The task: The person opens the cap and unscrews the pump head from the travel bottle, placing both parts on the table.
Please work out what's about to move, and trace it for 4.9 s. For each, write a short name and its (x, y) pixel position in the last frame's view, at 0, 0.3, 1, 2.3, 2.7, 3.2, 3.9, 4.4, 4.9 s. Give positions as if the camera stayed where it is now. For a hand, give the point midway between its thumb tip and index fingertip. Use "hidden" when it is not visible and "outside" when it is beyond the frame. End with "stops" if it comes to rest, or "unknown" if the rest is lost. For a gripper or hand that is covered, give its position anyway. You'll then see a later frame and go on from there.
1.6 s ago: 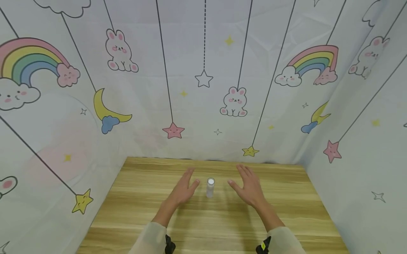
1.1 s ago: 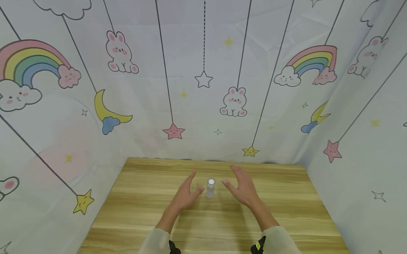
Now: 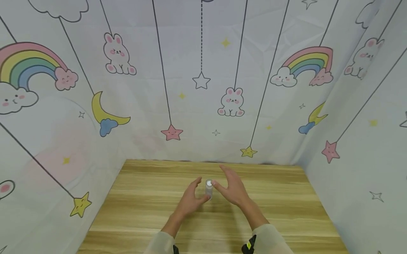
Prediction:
right hand: (213, 172) (210, 174) (202, 179) (204, 183) stops

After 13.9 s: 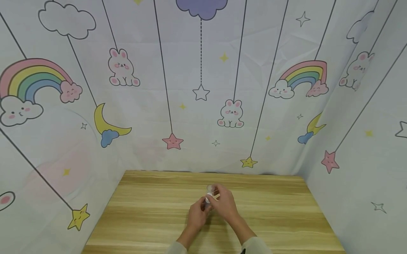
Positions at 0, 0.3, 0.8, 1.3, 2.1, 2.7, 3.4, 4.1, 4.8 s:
clear plastic bottle cap: (211, 189) (211, 188) (212, 188) (212, 187) (213, 188) (215, 188) (217, 188) (219, 189) (221, 190)
right hand: (205, 189) (205, 189) (206, 188) (206, 188) (207, 188) (209, 188) (212, 188) (213, 188) (216, 189)

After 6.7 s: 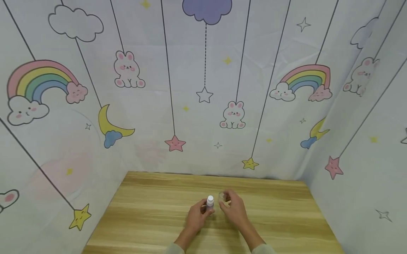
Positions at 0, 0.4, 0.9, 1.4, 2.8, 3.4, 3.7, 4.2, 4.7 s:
clear plastic bottle cap: (223, 197) (222, 198) (223, 200) (223, 200) (222, 203) (220, 205) (220, 205) stops
right hand: (217, 196) (217, 197) (217, 199) (218, 199) (217, 202) (216, 204) stops

